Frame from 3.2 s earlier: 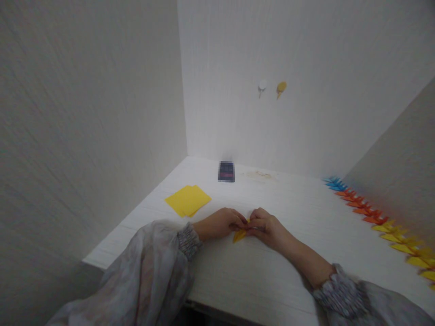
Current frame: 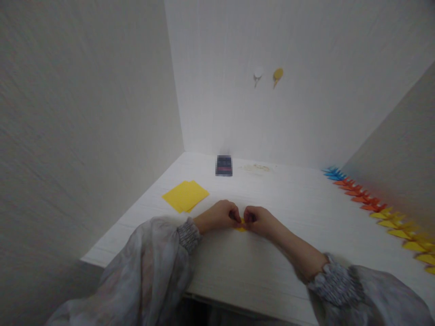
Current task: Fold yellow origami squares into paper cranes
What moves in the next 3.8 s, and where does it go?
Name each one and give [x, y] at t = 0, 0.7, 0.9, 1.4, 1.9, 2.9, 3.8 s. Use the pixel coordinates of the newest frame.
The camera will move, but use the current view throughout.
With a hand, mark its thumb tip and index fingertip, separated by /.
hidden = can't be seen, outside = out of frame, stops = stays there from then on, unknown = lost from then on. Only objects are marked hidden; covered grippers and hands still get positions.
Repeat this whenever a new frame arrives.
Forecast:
left hand: [241, 227]/[239, 223] [240, 227]/[237, 225] [239, 228]/[237, 225] [239, 228]/[238, 226] [244, 231]/[245, 211] [237, 222]/[241, 214] [239, 223]/[242, 215]

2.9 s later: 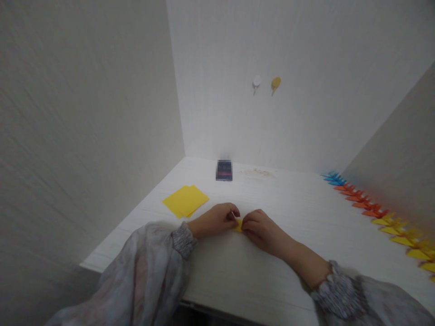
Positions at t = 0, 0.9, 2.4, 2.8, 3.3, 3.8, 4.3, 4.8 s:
folded yellow origami paper: [239, 225] [238, 225] [239, 225] [240, 225] [240, 226] [243, 226] [239, 228] [234, 232]
right hand: [245, 230]/[241, 234] [243, 227]/[240, 229] [243, 225]/[242, 224] [244, 224]/[243, 223] [245, 229]/[244, 223] [254, 230]/[245, 224] [245, 230]/[243, 237] [241, 238]/[233, 234]

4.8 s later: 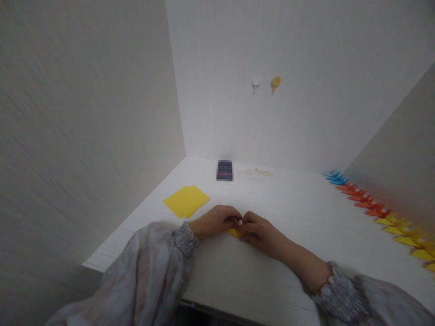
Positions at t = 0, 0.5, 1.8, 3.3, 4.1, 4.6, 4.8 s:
right hand: [242, 238]/[234, 234] [242, 233]/[238, 235] [242, 231]/[241, 235] [246, 228]/[243, 229] [244, 233]/[243, 228] [253, 233]/[246, 227] [250, 234]/[243, 223]

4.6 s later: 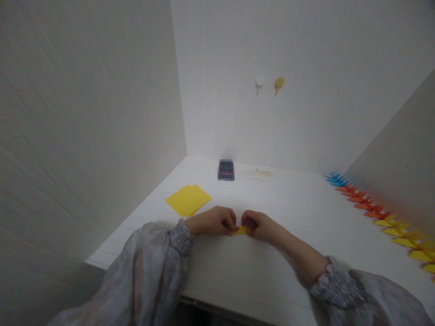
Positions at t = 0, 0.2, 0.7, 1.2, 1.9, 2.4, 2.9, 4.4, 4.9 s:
folded yellow origami paper: [240, 231] [241, 230] [241, 228] [242, 210] [239, 209] [238, 211] [239, 207] [243, 211] [246, 212]
left hand: [231, 235]/[236, 236] [233, 233]/[236, 234] [237, 231]/[242, 218] [242, 215]/[236, 199] [243, 213]/[239, 202] [240, 216]/[241, 205] [246, 215]/[244, 204] [245, 215]/[238, 208] [246, 215]/[243, 211]
right hand: [251, 233]/[244, 227] [248, 234]/[241, 224] [243, 231]/[244, 228] [244, 213]/[245, 213] [246, 212]/[244, 214] [243, 215]/[244, 218] [245, 213]/[245, 216] [245, 213]/[245, 213] [248, 212]/[247, 212]

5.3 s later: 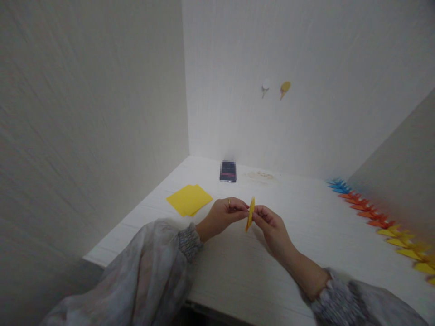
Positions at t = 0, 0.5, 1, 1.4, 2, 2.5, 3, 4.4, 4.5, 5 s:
folded yellow origami paper: [250, 214] [247, 212] [250, 212] [250, 211] [247, 205] [247, 206] [247, 207] [250, 208] stops

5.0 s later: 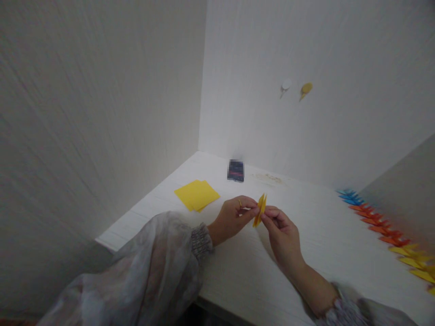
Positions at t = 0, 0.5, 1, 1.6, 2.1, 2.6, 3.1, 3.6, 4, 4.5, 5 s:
folded yellow origami paper: [260, 210] [258, 213] [259, 213] [257, 212] [258, 214] [256, 214] [257, 218] [257, 218] [255, 219] [254, 218] [252, 221]
left hand: [258, 211]/[258, 210] [257, 213]/[255, 210] [258, 213]/[257, 211] [260, 215]/[256, 211] [258, 213]/[251, 204] [258, 214]/[245, 203] [258, 216]/[243, 203] [261, 221]/[247, 203] [258, 218]/[247, 203] [259, 217]/[247, 204] [259, 220]/[246, 207]

